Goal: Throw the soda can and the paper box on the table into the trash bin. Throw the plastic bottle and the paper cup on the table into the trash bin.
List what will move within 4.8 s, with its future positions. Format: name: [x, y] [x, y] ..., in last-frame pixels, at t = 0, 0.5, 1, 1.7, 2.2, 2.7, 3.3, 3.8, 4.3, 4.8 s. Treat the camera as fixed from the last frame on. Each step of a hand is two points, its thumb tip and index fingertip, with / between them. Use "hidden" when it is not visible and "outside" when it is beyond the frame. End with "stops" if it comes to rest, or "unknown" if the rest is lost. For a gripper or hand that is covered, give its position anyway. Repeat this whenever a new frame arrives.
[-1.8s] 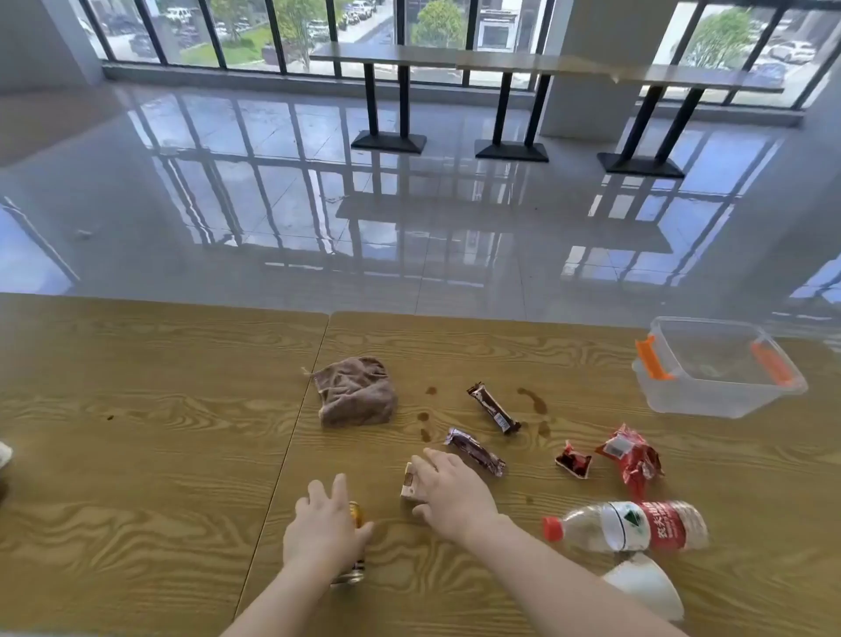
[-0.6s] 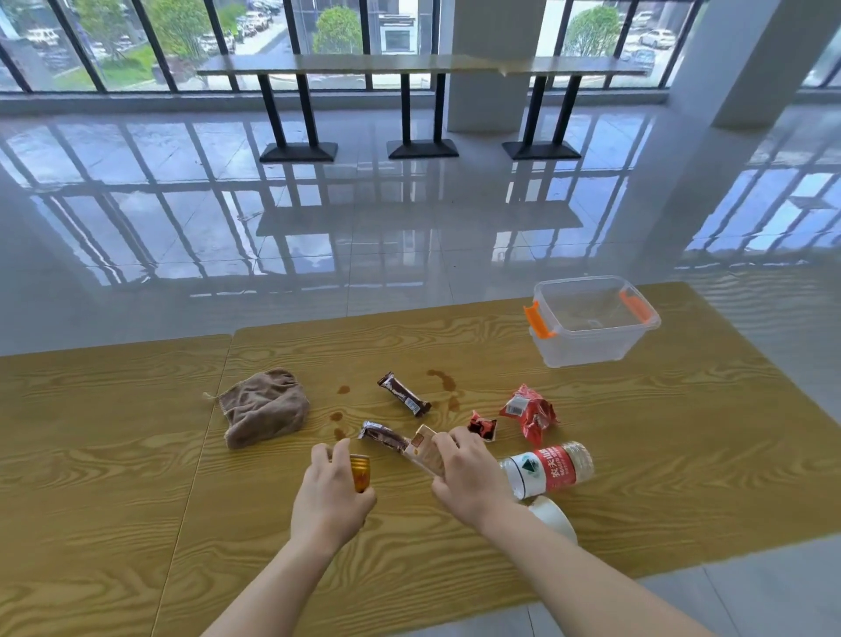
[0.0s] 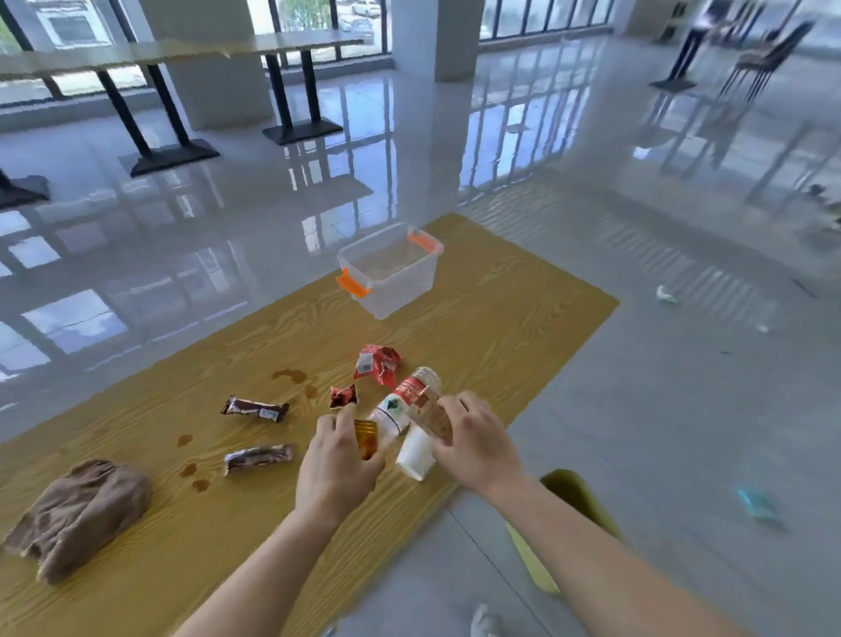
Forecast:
gold soda can: [363, 443] [546, 457] [566, 503] [544, 528] [546, 529] [547, 513] stops
small brown paper box: [431, 414] [596, 461] [610, 516] [568, 556] [565, 547] [559, 550] stops
left hand: [382, 447]/[350, 401] [581, 461]/[553, 413] [601, 495]/[573, 463] [568, 520]/[550, 496] [565, 521]/[555, 500] [568, 513]/[563, 488] [609, 485]/[601, 450] [590, 449]/[572, 404] [457, 441]/[429, 399] [397, 437]/[375, 398]
right hand: [436, 440]/[441, 410] [617, 479]/[622, 457] [634, 519]/[639, 500] [583, 545]/[593, 538] [582, 543]/[589, 535] [587, 531]/[593, 520] [622, 489]/[625, 474] [604, 437]/[610, 413] [489, 416]/[485, 383] [423, 436]/[423, 417]

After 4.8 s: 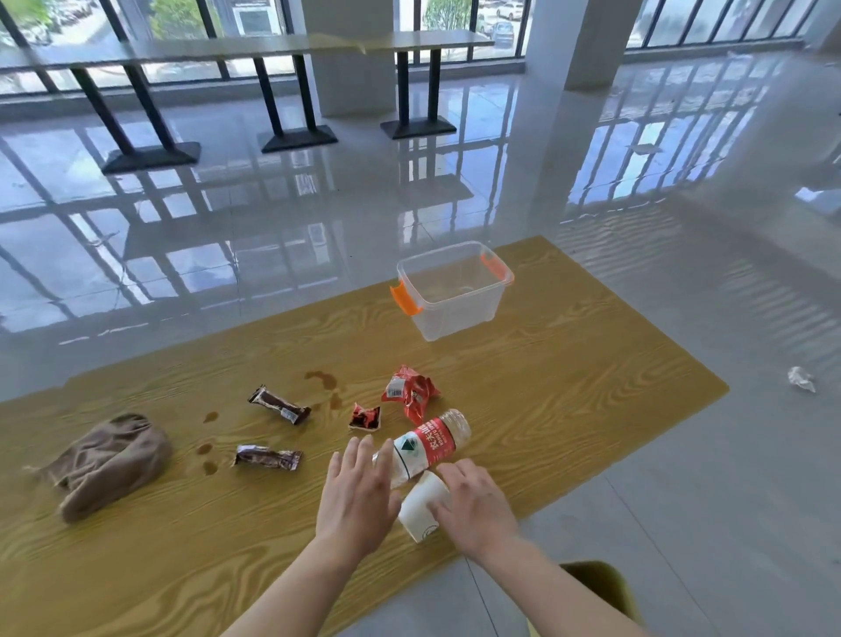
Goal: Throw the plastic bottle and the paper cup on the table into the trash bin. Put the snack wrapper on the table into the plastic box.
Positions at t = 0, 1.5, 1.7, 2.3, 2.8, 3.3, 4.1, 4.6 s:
plastic bottle with red label: [411, 453] [579, 495] [631, 536] [607, 585] [578, 608] outside stops
white paper cup: [423, 507] [618, 566] [666, 616] outside outside outside outside outside
left hand: [398, 486]/[387, 434] [575, 543]/[575, 475] [635, 586]/[630, 512] [621, 619]/[613, 570] [591, 622]/[586, 596] [592, 620]/[591, 599] [637, 603]/[635, 570] [640, 572]/[637, 517]
right hand: [427, 494]/[434, 471] [641, 553]/[636, 535] [697, 601]/[691, 577] [671, 632]/[663, 621] outside outside [663, 629]/[667, 619] [685, 574]/[694, 548]

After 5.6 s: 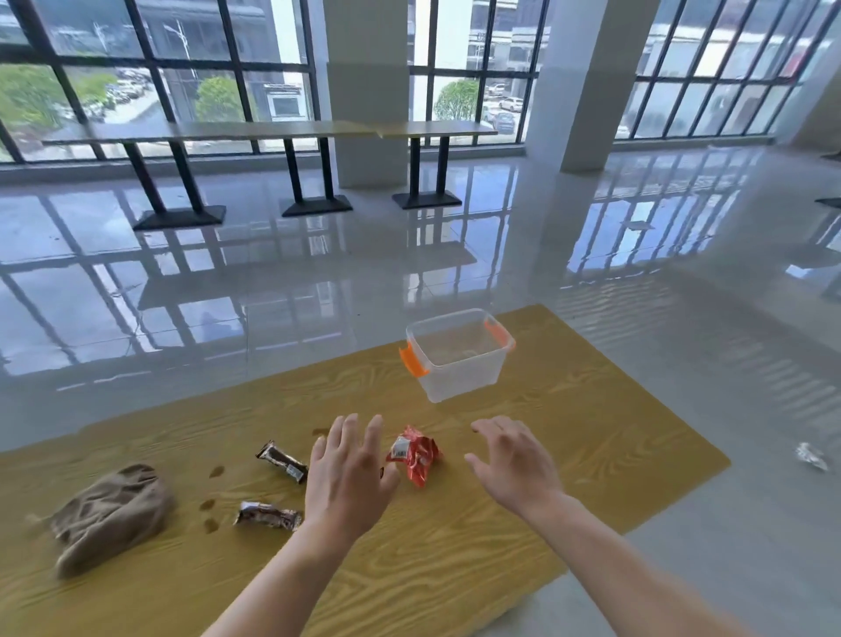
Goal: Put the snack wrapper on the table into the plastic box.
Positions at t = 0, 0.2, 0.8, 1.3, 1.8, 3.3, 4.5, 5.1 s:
silver-brown snack wrapper: [268, 516] [268, 516] [268, 516] [268, 516] [268, 516] hidden [291, 484] [220, 590]
clear plastic box with orange latches: [459, 355] [459, 355] [459, 355] [452, 361] [439, 358] [204, 609] [209, 598] [209, 598]
left hand: [393, 459]/[375, 411] [391, 431]/[373, 387] [435, 366]/[420, 348] [431, 355]/[417, 332] [417, 361]/[410, 336] outside outside/[63, 627] outside/[70, 634]
right hand: [467, 451]/[473, 420] [460, 430]/[468, 404] [489, 350]/[486, 330] [496, 331]/[491, 312] [490, 326]/[478, 313] [277, 562]/[263, 515] [300, 485]/[298, 488] [234, 563]/[241, 571]

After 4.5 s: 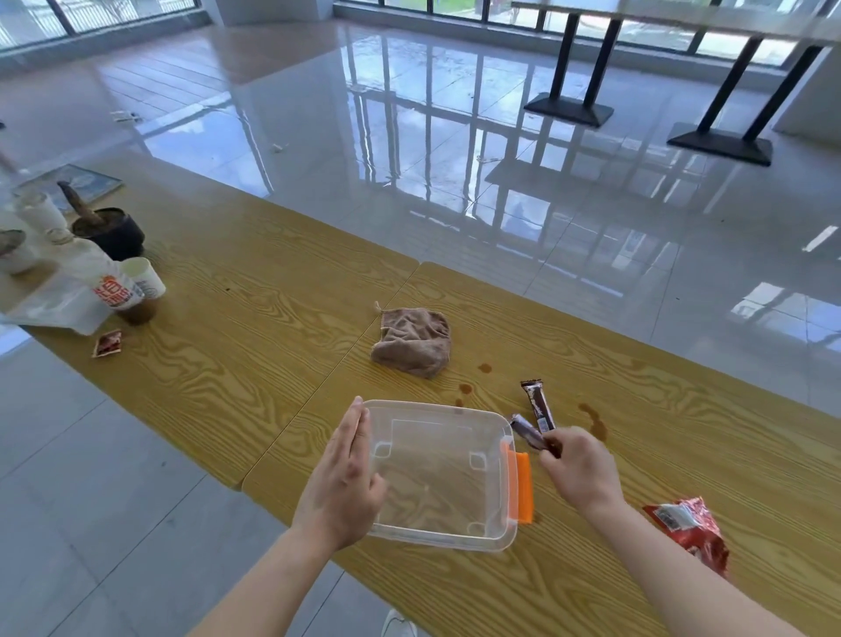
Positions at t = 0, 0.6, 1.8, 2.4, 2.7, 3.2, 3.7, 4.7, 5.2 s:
silver-brown snack wrapper: [532, 435] [443, 473] [464, 526] stops
dark brown snack wrapper: [539, 405] [539, 405] [538, 399] [430, 464] [461, 502] stops
small red wrapper: [614, 507] [614, 507] [614, 507] [614, 507] [614, 507] [602, 503] [599, 479] [472, 499] [472, 499]
left hand: [373, 468]/[362, 406] [381, 469]/[362, 413] [382, 466]/[361, 407] [385, 471]/[362, 408] [384, 470]/[361, 408] [384, 471]/[360, 410] [395, 502]/[365, 423] [402, 504]/[369, 425] [422, 497]/[381, 425]
right hand: [546, 452]/[542, 451] [468, 475]/[468, 484] [542, 417]/[549, 417] [468, 466]/[466, 471] [457, 458]/[452, 452] [603, 508]/[597, 485] [593, 493]/[586, 466] [519, 487]/[509, 469] [667, 513]/[682, 491]

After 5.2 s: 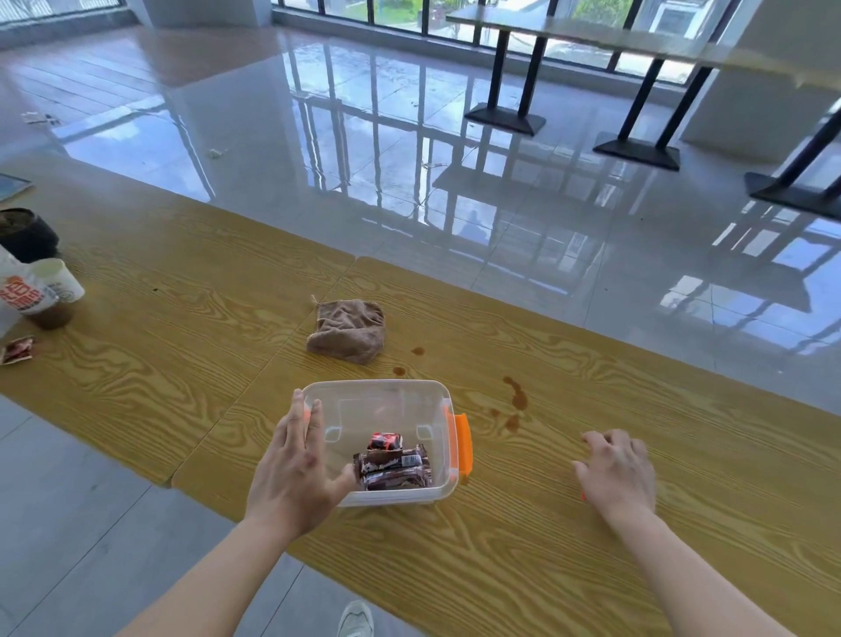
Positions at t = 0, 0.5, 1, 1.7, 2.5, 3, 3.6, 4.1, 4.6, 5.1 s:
large crumpled red snack bag: [586, 464] [587, 467] [429, 397] [374, 442] [688, 394] stops
clear plastic box with orange latches: [377, 443] [377, 443] [377, 443] [377, 443] [377, 442] [393, 428] [532, 427] [673, 457] [732, 410] [727, 403]
left hand: [351, 464]/[312, 403] [351, 463]/[314, 403] [352, 462]/[315, 403] [345, 455]/[309, 400] [307, 423]/[314, 420] [321, 415]/[314, 390] [466, 384]/[473, 362] [617, 401]/[626, 384] [692, 369]/[687, 353] [699, 361]/[683, 343]
right hand: [575, 461]/[587, 441] [580, 482]/[584, 457] [420, 425]/[420, 382] [375, 451]/[351, 421] [441, 425]/[451, 411] [464, 419]/[472, 406] [619, 450]/[632, 443] [775, 493]/[790, 497] outside [840, 398]/[833, 419]

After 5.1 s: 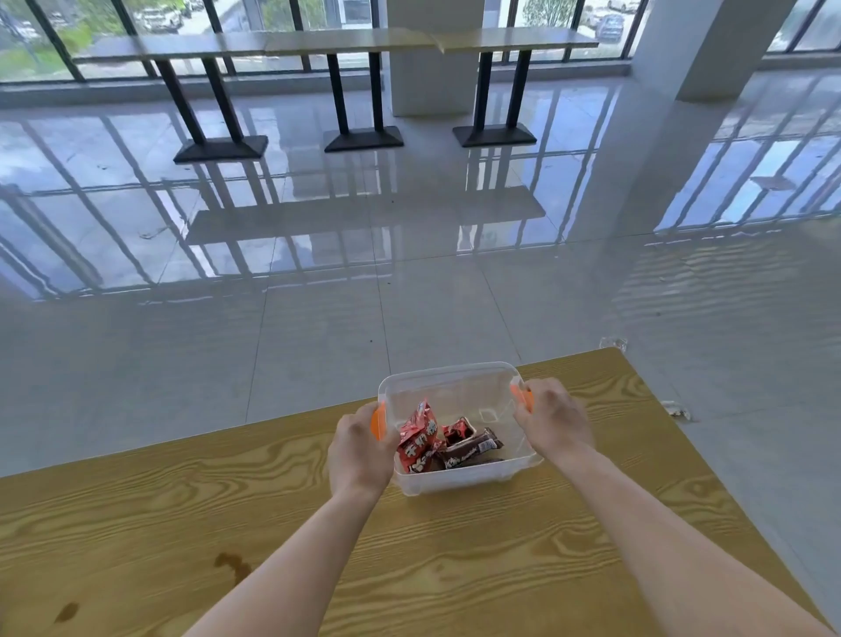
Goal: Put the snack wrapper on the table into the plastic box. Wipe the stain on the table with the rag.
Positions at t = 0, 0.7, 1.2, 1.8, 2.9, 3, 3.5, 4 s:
left hand: [395, 420]/[380, 401] [371, 458]/[342, 411] [203, 583]/[165, 510] outside outside outside outside outside
right hand: [518, 386]/[526, 405] [478, 429]/[486, 400] [286, 525]/[295, 462] outside outside outside outside outside

